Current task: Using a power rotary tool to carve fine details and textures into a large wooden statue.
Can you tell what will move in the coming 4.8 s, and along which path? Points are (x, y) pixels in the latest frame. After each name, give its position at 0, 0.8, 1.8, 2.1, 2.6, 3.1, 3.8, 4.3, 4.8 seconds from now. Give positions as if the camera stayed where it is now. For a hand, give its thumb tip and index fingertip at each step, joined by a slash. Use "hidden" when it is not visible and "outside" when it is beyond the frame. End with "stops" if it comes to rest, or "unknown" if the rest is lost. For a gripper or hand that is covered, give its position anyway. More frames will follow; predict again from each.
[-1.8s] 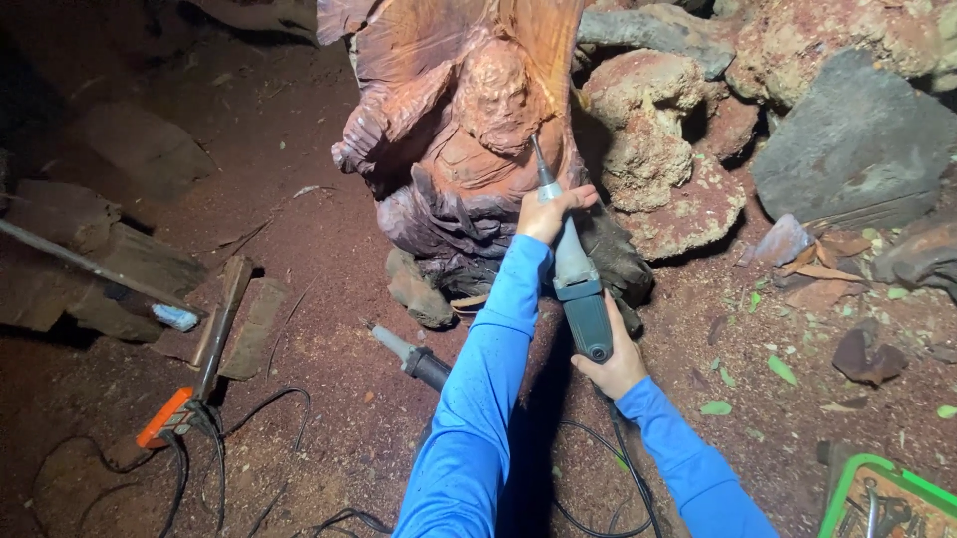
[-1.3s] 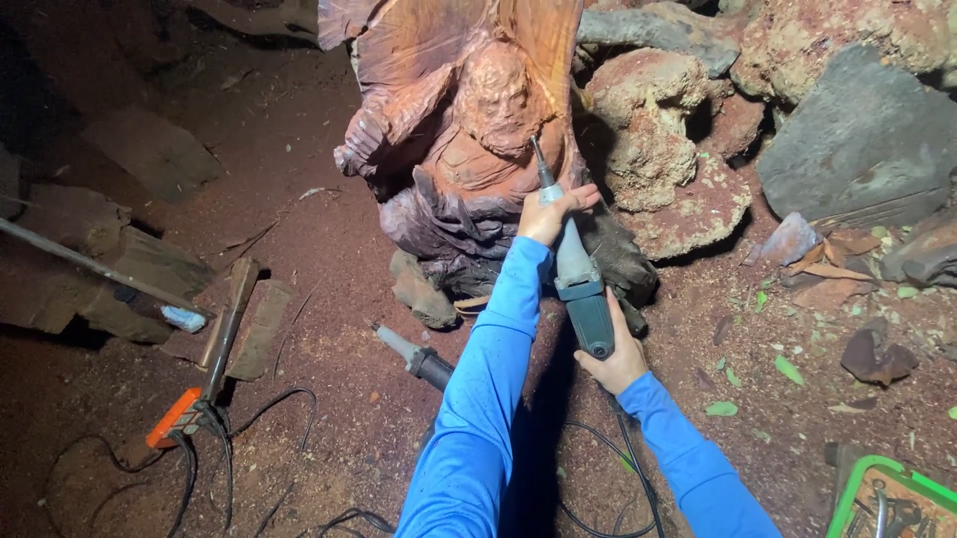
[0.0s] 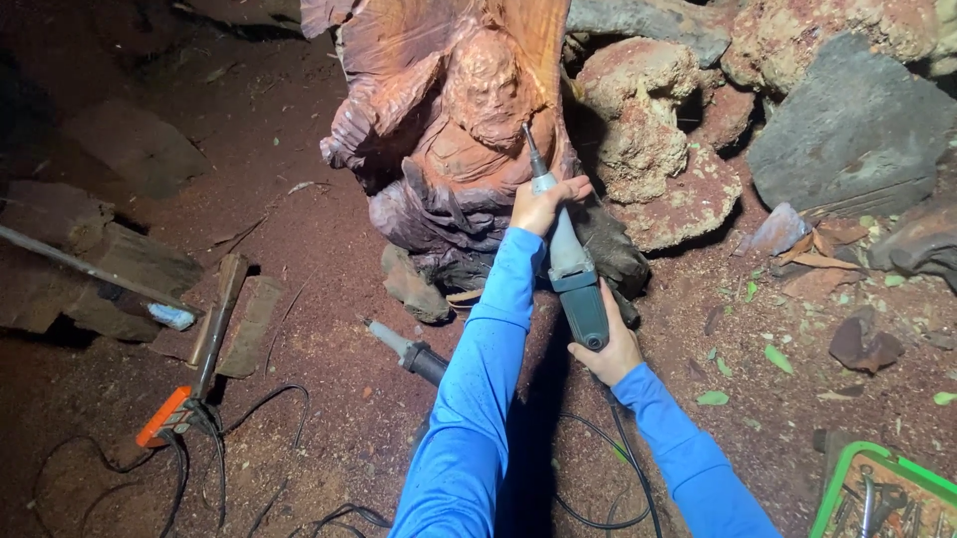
left hand: (577, 190)/(584, 178) (566, 195)/(566, 189) (551, 184)/(551, 189) (557, 186)/(559, 184) (570, 199)/(569, 195) (575, 200)/(571, 177) (577, 200)/(566, 169) (579, 193)/(566, 161) (578, 192)/(569, 165)
right hand: (565, 344)/(601, 271) (569, 349)/(600, 279) (570, 354)/(593, 269) (565, 364)/(592, 278) (569, 368)/(600, 286) (568, 368)/(603, 290) stops

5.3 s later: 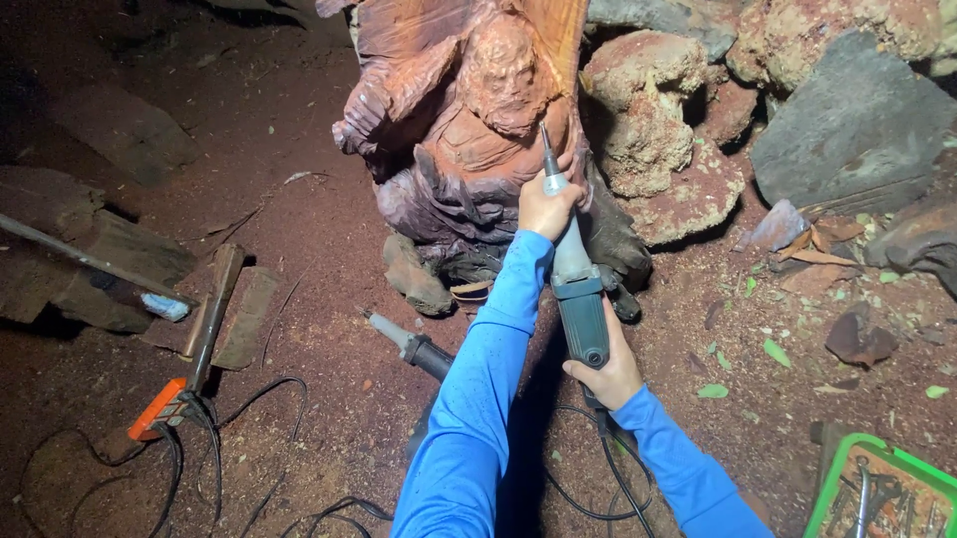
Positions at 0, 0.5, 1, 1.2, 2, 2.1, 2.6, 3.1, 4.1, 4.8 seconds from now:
right hand: (564, 360)/(608, 290) (564, 362)/(606, 290) (570, 360)/(608, 286) (569, 355)/(608, 282) (562, 354)/(606, 279) (562, 353)/(606, 278) (577, 353)/(613, 273) (581, 357)/(615, 274) stops

